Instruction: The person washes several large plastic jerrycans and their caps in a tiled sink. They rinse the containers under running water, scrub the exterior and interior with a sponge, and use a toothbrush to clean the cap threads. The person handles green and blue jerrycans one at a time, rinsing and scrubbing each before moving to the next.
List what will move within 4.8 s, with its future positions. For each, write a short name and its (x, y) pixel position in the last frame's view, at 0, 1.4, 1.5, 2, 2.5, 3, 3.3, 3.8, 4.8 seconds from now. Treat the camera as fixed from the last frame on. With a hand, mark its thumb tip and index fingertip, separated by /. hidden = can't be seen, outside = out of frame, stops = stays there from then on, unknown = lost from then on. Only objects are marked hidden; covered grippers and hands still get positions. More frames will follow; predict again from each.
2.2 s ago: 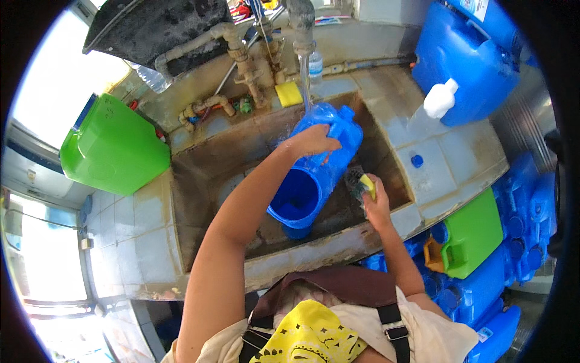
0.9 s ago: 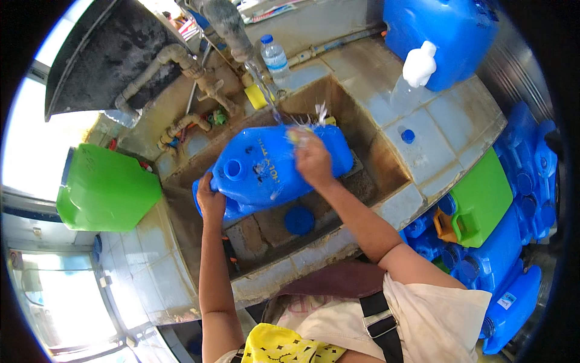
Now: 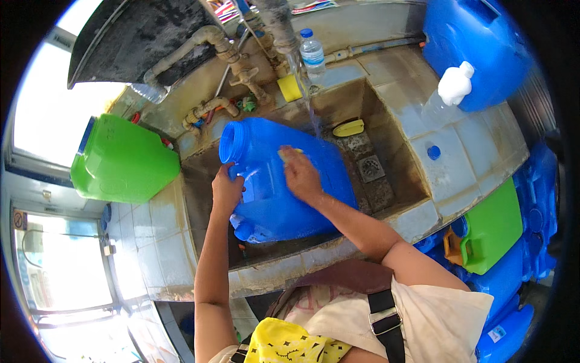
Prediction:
blue plastic jerrycan with yellow lettering: (285, 181) (302, 193) (303, 191) (308, 190) (285, 196) (285, 197) (278, 184) (262, 171) (278, 179)
yellow sponge with dark scouring pad: (290, 153) (355, 164) (357, 166) (372, 166) (363, 173) (359, 173) (351, 153) (333, 145) (326, 162)
left hand: (241, 180)/(234, 166) (229, 202)/(233, 193) (230, 201)/(234, 193) (230, 201)/(236, 193) (208, 209)/(218, 193) (208, 211)/(219, 196) (207, 209)/(215, 193) (263, 159)/(257, 148) (309, 162)/(309, 148)
right hand: (295, 159)/(291, 148) (349, 162)/(348, 155) (350, 167)/(350, 159) (364, 174)/(369, 166) (353, 172)/(352, 173) (350, 183)/(349, 178) (338, 155)/(344, 157) (317, 137)/(323, 139) (329, 164)/(325, 152)

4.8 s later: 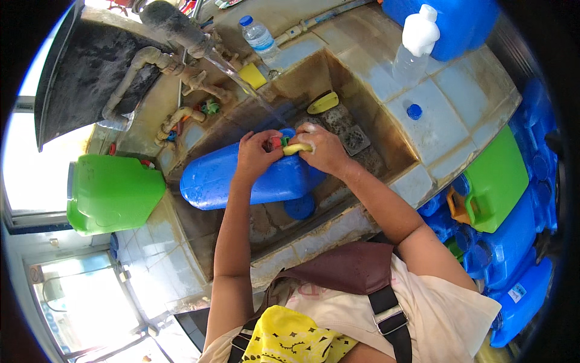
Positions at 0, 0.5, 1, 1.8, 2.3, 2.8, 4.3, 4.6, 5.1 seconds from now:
blue plastic jerrycan with yellow lettering: (254, 174) (253, 155) (251, 166) (252, 161) (252, 159) (251, 161) (265, 153) (266, 151) (285, 168)
yellow sponge with dark scouring pad: (297, 146) (338, 127) (270, 119) (335, 116) (311, 113) (299, 113) (317, 164) (342, 114) (317, 132)
left hand: (281, 150)/(278, 136) (291, 108)/(288, 100) (255, 147)/(246, 134) (254, 138)/(245, 126) (254, 136)/(245, 125) (291, 118)/(284, 114) (302, 99)/(290, 99) (315, 165)/(312, 145) (234, 185)/(236, 182)
right hand: (302, 147)/(294, 137) (331, 125)/(334, 122) (278, 123)/(272, 120) (334, 116)/(332, 108) (311, 115)/(310, 108) (301, 116)/(296, 105) (329, 138)/(320, 134) (329, 128)/(332, 110) (317, 145)/(305, 134)

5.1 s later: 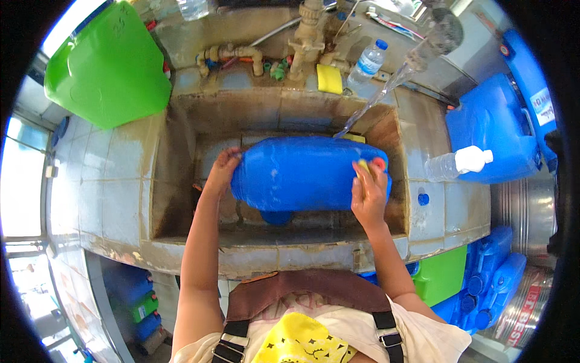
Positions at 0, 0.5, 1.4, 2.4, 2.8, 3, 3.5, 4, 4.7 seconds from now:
blue plastic jerrycan with yellow lettering: (308, 174) (318, 180) (316, 179) (312, 173) (310, 152) (318, 152) (283, 143) (253, 146) (246, 153)
yellow sponge with dark scouring pad: (364, 169) (319, 137) (316, 128) (344, 169) (355, 186) (345, 166) (427, 191) (324, 117) (423, 168)
small blue screw cap: (423, 199) (423, 199) (423, 199) (423, 199) (423, 199) (423, 199) (379, 164) (321, 127) (365, 116)
left hand: (240, 155)/(239, 152) (263, 179)/(255, 182) (335, 193)/(339, 173) (278, 134)/(267, 134) (333, 122)/(324, 105) (355, 127)/(345, 126) (244, 100)/(251, 104) (233, 128)/(239, 125) (362, 109)/(363, 106)
right hand: (355, 177)/(354, 162) (316, 153)/(320, 155) (312, 137)/(313, 131) (309, 102)/(305, 101) (347, 162)/(344, 159) (341, 162)/(347, 156) (416, 187)/(423, 177) (331, 103)/(326, 109) (404, 132)/(405, 128)

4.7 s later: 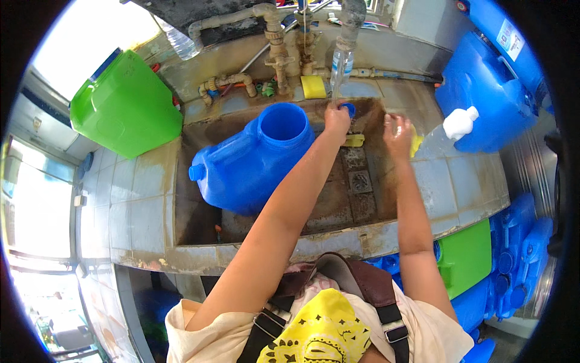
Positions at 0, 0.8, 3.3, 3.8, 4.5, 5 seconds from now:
blue plastic jerrycan with yellow lettering: (252, 163) (308, 161) (215, 145) (208, 150) (294, 147) (315, 155)
small blue screw cap: (348, 111) hidden hidden hidden hidden (334, 84)
left hand: (346, 106)/(347, 103) (313, 112)/(313, 108) unknown
right hand: (386, 116)/(389, 112) (367, 111)/(368, 105) (150, 171)/(137, 150) (179, 158)/(148, 145) (374, 149)/(368, 151) (322, 87)/(324, 77)

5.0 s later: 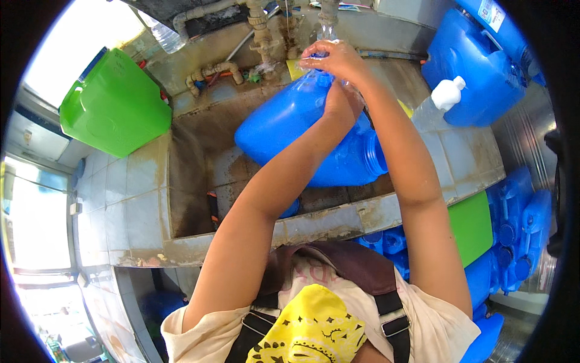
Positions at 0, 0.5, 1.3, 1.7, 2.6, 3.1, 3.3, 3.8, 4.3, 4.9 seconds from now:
blue plastic jerrycan with yellow lettering: (306, 134) (302, 133) (298, 137) (299, 137) (296, 135) (294, 137) (294, 135) (295, 139) (297, 142) (238, 151)
small blue screw cap: (319, 60) (311, 73) (302, 74) (303, 75) (299, 79) (301, 78) (296, 76) (299, 74) (294, 78) (194, 123)
left hand: (352, 99)/(355, 86) (342, 103)/(339, 97) (339, 100)/(336, 95) (342, 102)/(339, 94) (336, 99)/(333, 90) (337, 102)/(335, 89) (332, 101)/(331, 87) (339, 95)/(341, 77) (338, 105)/(338, 93) (161, 179)/(155, 165)
right hand: (308, 65)/(309, 56) (317, 81)/(300, 70) (306, 77)/(307, 62) (287, 73)/(313, 58) (287, 77)/(301, 62) (292, 77)/(297, 62) (286, 84)/(295, 70) (293, 78)/(306, 64) (289, 81)/(305, 69) (260, 137)/(264, 131)

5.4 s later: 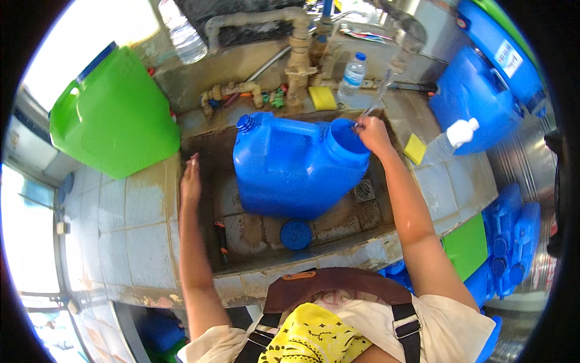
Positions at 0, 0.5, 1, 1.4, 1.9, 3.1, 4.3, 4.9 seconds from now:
blue plastic jerrycan with yellow lettering: (297, 166) (317, 168) (297, 136) (293, 132) (303, 137) (207, 138) (191, 116) (180, 127)
small blue screw cap: (246, 123) (271, 130) hidden hidden hidden (331, 165) (348, 131) (342, 122)
large round blue lid: (295, 234) (295, 234) (295, 234) (295, 234) (295, 234) (287, 243) (339, 161) (345, 185)
left hand: (191, 165)/(192, 160) (238, 181)/(251, 177) (167, 124)/(168, 122) (232, 3)/(147, 3) unknown
right hand: (356, 129)/(356, 123) (389, 144)/(383, 139) (375, 153)/(362, 151) (317, 169)/(303, 169) (299, 180)/(287, 180) (285, 240)/(270, 232) (338, 160)/(340, 149) (346, 181)/(351, 164)

